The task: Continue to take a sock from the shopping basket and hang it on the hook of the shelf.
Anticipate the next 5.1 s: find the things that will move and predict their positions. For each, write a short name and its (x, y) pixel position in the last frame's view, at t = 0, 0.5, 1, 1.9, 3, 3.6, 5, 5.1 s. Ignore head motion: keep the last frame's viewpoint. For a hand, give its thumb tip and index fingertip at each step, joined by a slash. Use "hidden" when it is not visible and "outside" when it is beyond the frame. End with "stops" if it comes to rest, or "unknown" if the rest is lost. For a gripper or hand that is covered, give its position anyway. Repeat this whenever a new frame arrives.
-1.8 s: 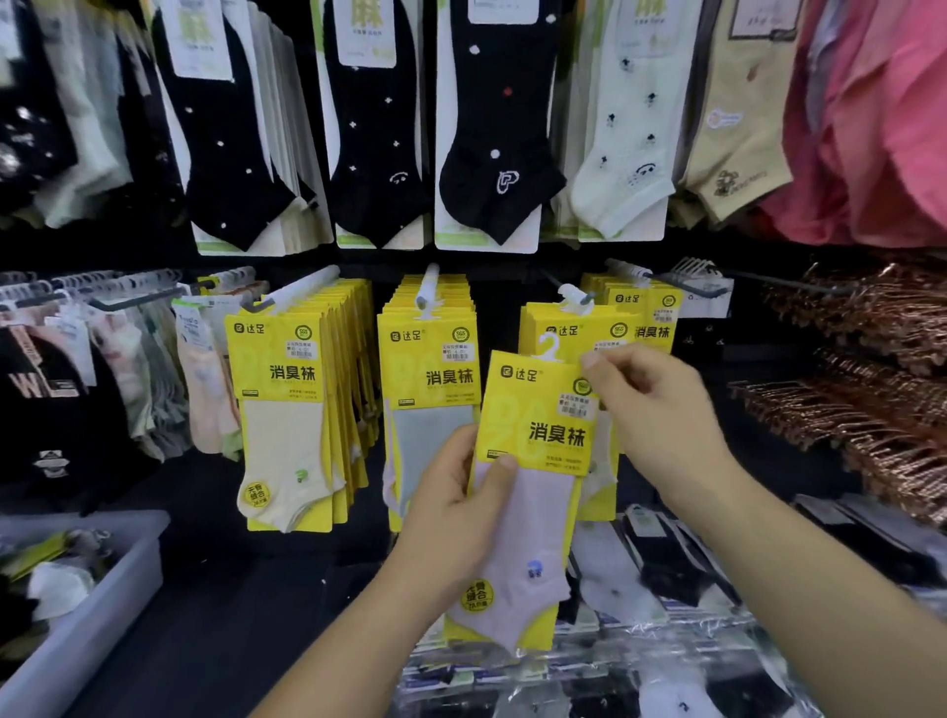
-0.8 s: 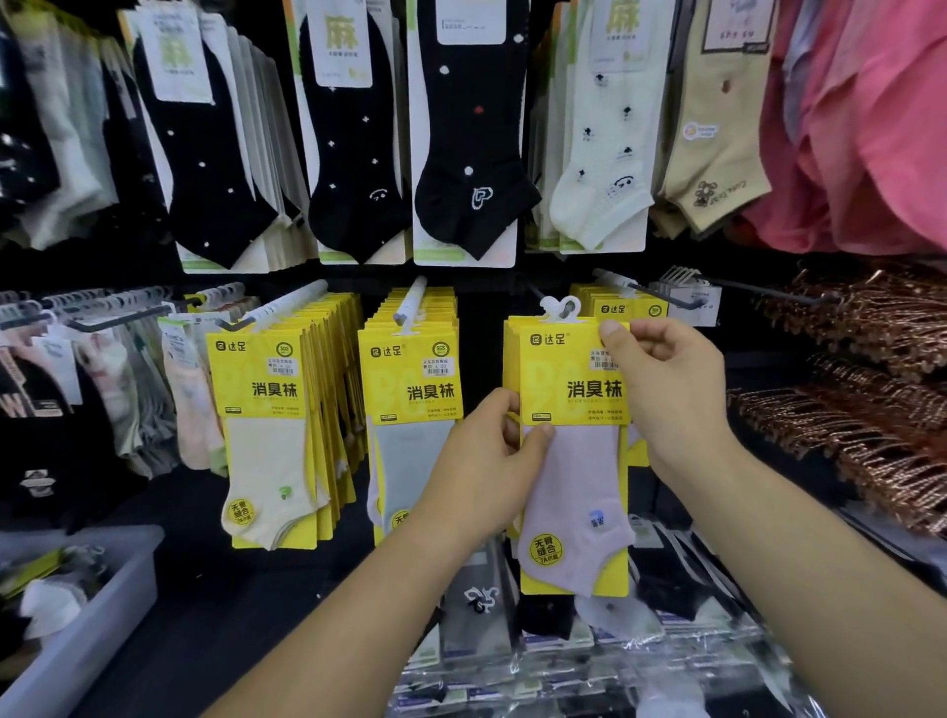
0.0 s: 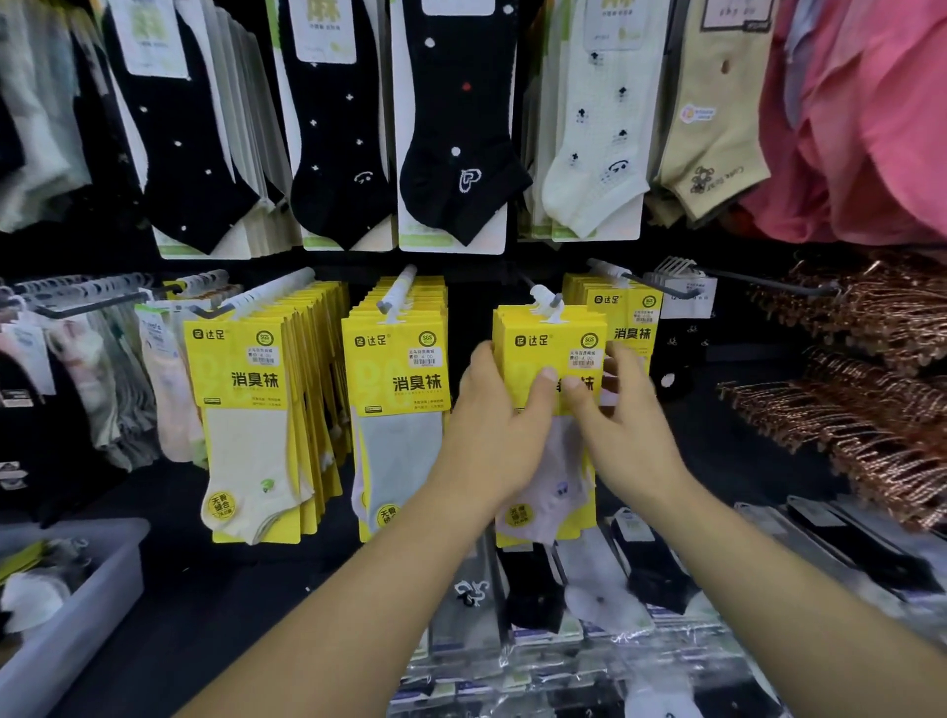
lilac socks on yellow card: (550, 432) (534, 405) (536, 382) (520, 463) stops
left hand: (545, 364)/(523, 353) (520, 314)/(517, 311) (520, 337)/(474, 323) outside outside outside outside outside
right hand: (567, 373)/(582, 341) (546, 363)/(552, 317) (544, 367)/(547, 333) outside outside outside outside outside

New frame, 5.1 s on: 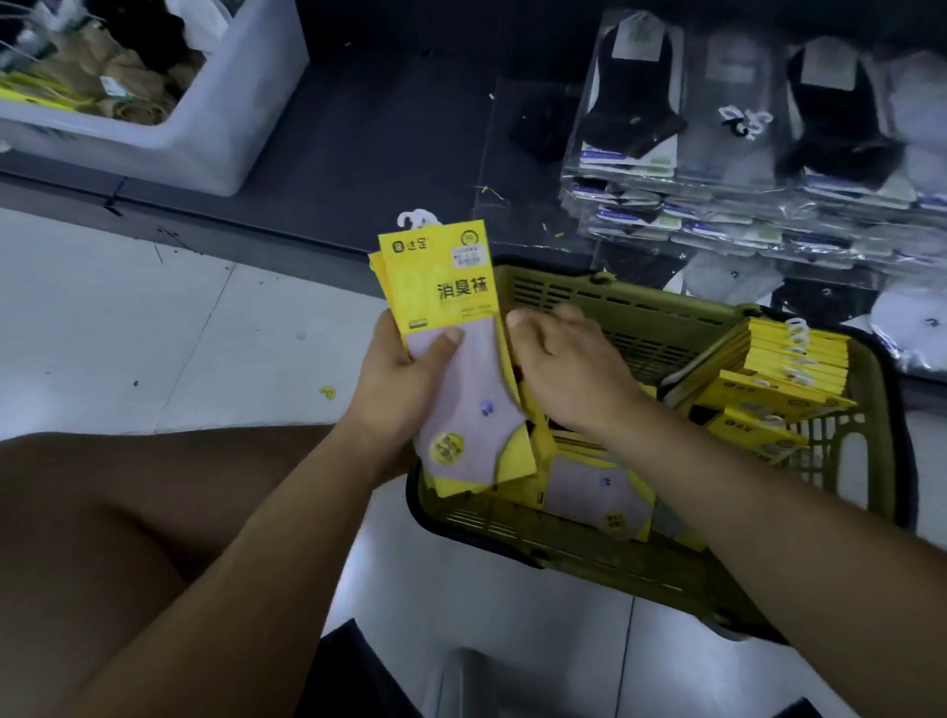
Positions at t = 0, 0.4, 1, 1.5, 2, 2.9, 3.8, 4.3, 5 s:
black socks with emblem on yellow card: hidden (576, 404) hidden hidden (573, 402) (583, 354) outside hidden hidden
white socks on yellow card: hidden hidden hidden hidden hidden (556, 417) outside hidden hidden
lilac socks on yellow card: (580, 489) (566, 485) (563, 397) (492, 367) (450, 355) (444, 361) hidden hidden hidden
lilac socks on yellow card: (456, 358) (422, 354) (426, 355) (423, 365) hidden hidden hidden hidden hidden
left hand: (455, 329)/(452, 314) (420, 326)/(416, 313) (420, 323)/(417, 306) (431, 307)/(460, 313) (437, 325)/(426, 313) (432, 330)/(423, 316) unknown
right hand: (512, 317)/(510, 332) (559, 460)/(558, 440) (563, 378)/(576, 383) (504, 325)/(505, 313) (564, 393)/(576, 376) (584, 340)/(582, 320) unknown

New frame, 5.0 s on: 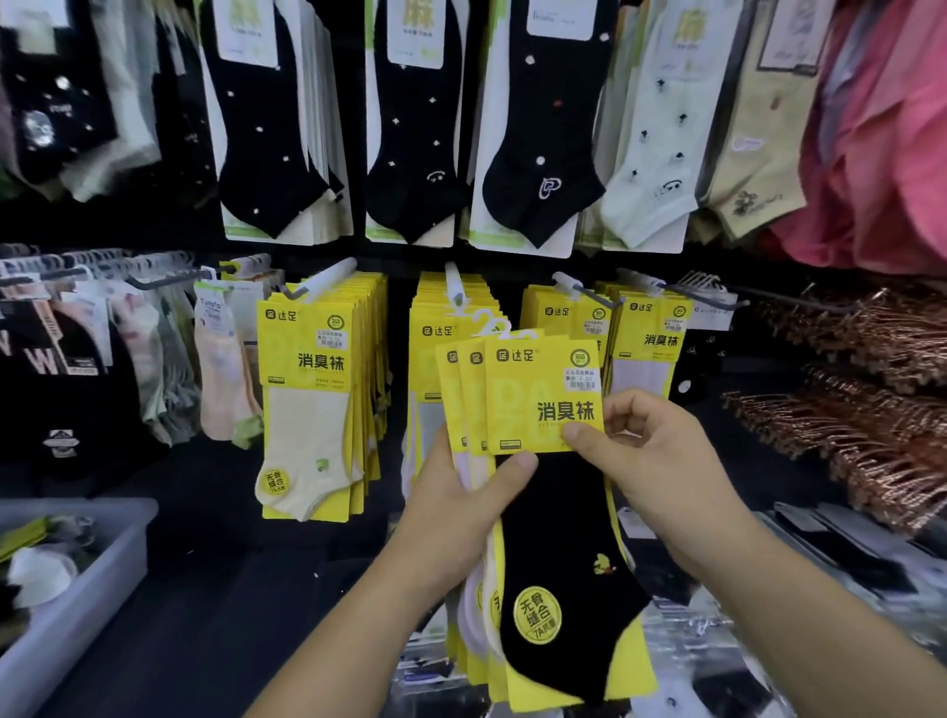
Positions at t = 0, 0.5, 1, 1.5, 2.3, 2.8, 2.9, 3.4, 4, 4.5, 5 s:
black socks with emblem on yellow card: (562, 518) (583, 507) (585, 511) (614, 413) (594, 325) (594, 325) (594, 325) hidden hidden hidden hidden
white socks on yellow card: (479, 444) (517, 418) (532, 400) (527, 485) (538, 490) (599, 465) (624, 467) (608, 424) (609, 335) (609, 335) hidden
lilac socks on yellow card: (459, 459) (503, 438) (512, 431) hidden hidden (506, 473) (503, 468) (502, 464) (518, 474) (582, 480) (614, 429)
grey socks on yellow card: hidden hidden hidden hidden hidden (527, 645) (516, 639) (516, 633) (530, 642) (503, 504) (501, 498)
left hand: (536, 453)/(506, 415) (549, 458)/(527, 418) (549, 438)/(526, 413) (493, 417)/(486, 396) (508, 421)/(494, 406) (498, 432)/(482, 406) (489, 434)/(472, 405) (488, 432)/(471, 405) (511, 435)/(485, 404) (491, 426)/(477, 396) (472, 425)/(462, 398)
right hand: (564, 424)/(581, 425) (582, 347)/(584, 347) (604, 338)/(603, 348) (636, 288)/(625, 293) (589, 351)/(585, 393) (621, 373)/(618, 380) (641, 377)/(639, 385) (635, 354)/(640, 358) (523, 399)/(568, 403) (601, 412)/(601, 409) (630, 375)/(641, 371)

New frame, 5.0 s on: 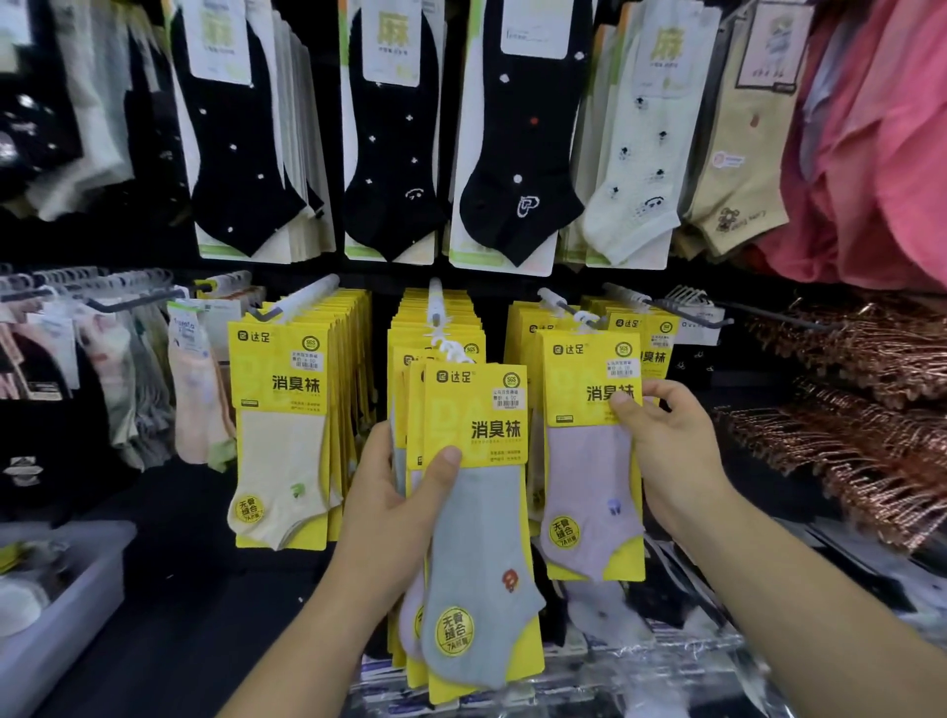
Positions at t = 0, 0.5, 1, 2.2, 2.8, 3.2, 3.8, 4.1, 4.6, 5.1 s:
lilac socks on yellow card: (593, 456) (582, 364) (582, 364) (582, 364) hidden hidden hidden hidden hidden hidden
grey socks on yellow card: (478, 529) (495, 532) (555, 552) (536, 557) (589, 460) (577, 427) (588, 358) (588, 358) hidden hidden
lilac socks on yellow card: (414, 592) (429, 606) (466, 543) (462, 537) (465, 520) (481, 530) (564, 534) (619, 467) (598, 456) (583, 385)
plain black socks on yellow card: hidden hidden hidden hidden hidden hidden (493, 558) (501, 536) (502, 539) (509, 540)
plain black socks on yellow card: hidden hidden hidden hidden hidden hidden (466, 634) (456, 629) (451, 621) (457, 626)
grey socks on yellow card: hidden hidden (427, 455) (441, 453) (410, 443) (422, 448) (434, 476) stops
left hand: (448, 451)/(439, 422) (466, 458)/(454, 423) (495, 481)/(465, 436) (511, 500)/(472, 438) (481, 469)/(446, 421) (495, 477)/(464, 422) (483, 453)/(476, 414) (471, 455)/(469, 412) (469, 457)/(467, 415) (483, 450)/(473, 415)
right hand: (614, 394)/(625, 390) (565, 394)/(573, 431) (548, 425)/(567, 407) (562, 395)/(558, 403) (600, 311)/(599, 314) (592, 347)/(589, 315) (552, 401)/(552, 401) (631, 348)/(637, 348) (605, 350)/(618, 359) (519, 402)/(537, 436)

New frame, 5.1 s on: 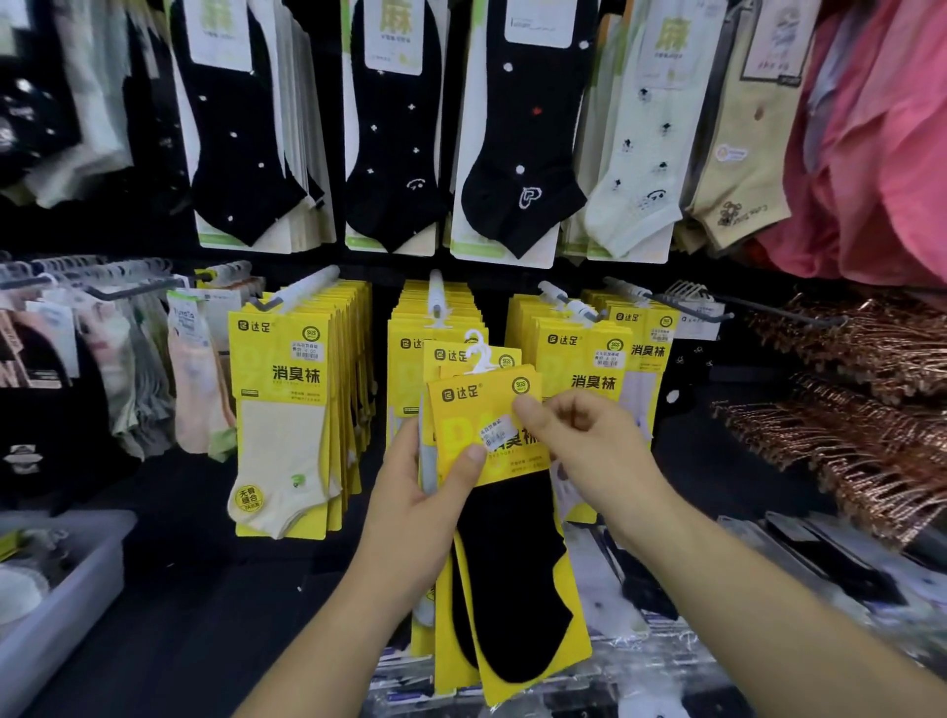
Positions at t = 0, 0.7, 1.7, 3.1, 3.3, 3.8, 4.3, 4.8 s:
plain black socks on yellow card: (507, 530) (605, 464) (589, 338) hidden hidden hidden hidden hidden
plain black socks on yellow card: (456, 614) (483, 522) (585, 488) (552, 341) hidden hidden hidden hidden
grey socks on yellow card: (429, 466) (418, 466) (472, 498) (572, 467) (574, 439) (587, 429) (571, 421) (552, 394)
left hand: (483, 440)/(473, 406) (465, 450)/(458, 408) (469, 454)/(475, 421) (556, 430)/(557, 431) (555, 418)/(550, 432) (570, 403)/(539, 409) (563, 342)/(553, 327) (544, 319)/(539, 317)
right hand: (519, 393)/(536, 428) (634, 365)/(635, 374) (616, 372)/(601, 381) (621, 324)/(614, 340) (614, 303)/(597, 319) (601, 370)/(646, 315) (582, 371)/(587, 334) (561, 353)/(569, 319)

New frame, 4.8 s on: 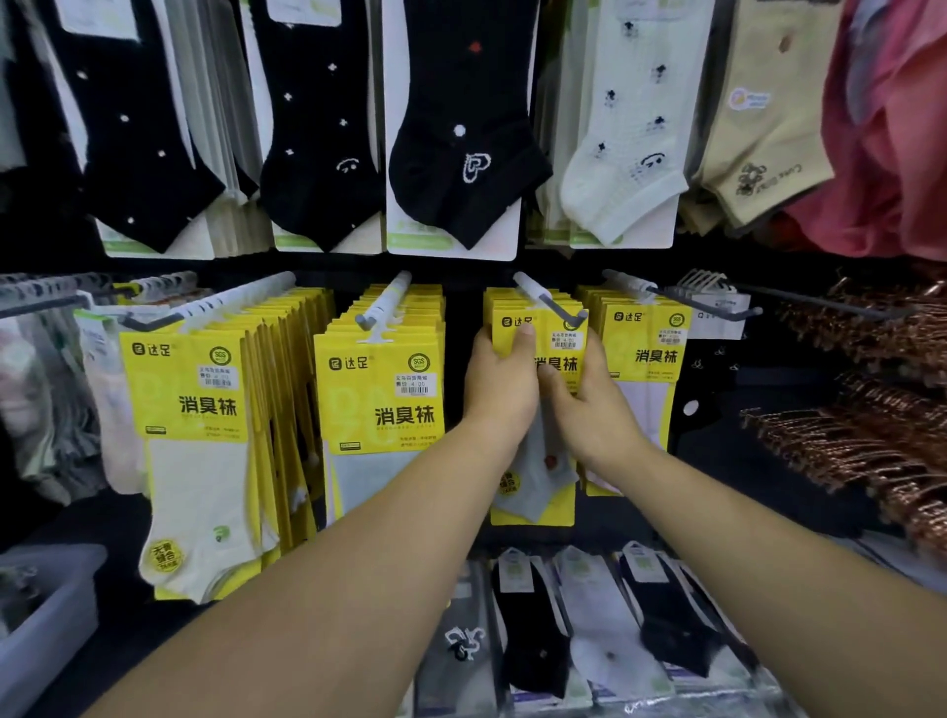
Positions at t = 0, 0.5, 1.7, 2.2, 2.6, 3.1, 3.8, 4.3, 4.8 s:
left hand: (523, 324)/(521, 321) (535, 349)/(467, 334) outside outside outside outside outside outside outside
right hand: (546, 364)/(555, 322) (556, 395)/(558, 379) outside outside outside outside outside outside outside

